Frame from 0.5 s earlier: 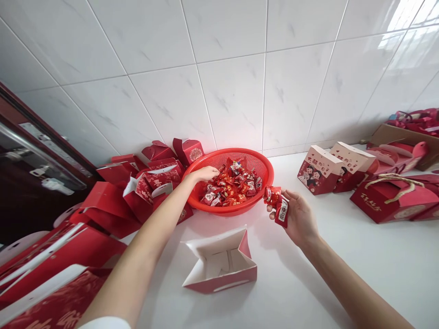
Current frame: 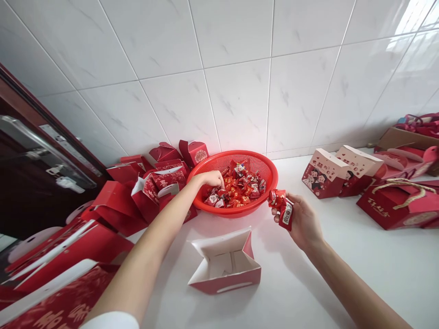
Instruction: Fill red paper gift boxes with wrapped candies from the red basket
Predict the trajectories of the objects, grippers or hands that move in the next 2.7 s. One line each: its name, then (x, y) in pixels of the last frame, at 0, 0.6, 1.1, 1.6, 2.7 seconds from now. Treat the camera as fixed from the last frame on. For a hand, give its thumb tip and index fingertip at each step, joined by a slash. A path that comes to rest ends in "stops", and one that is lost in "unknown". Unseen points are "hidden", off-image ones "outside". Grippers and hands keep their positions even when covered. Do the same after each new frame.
dark red wrapped candy: hidden hidden hidden (251, 179) (229, 175)
left hand: (216, 185)/(224, 190) (243, 182)/(245, 175) (237, 175)/(244, 167) (254, 187)/(255, 175) (230, 187)/(233, 174)

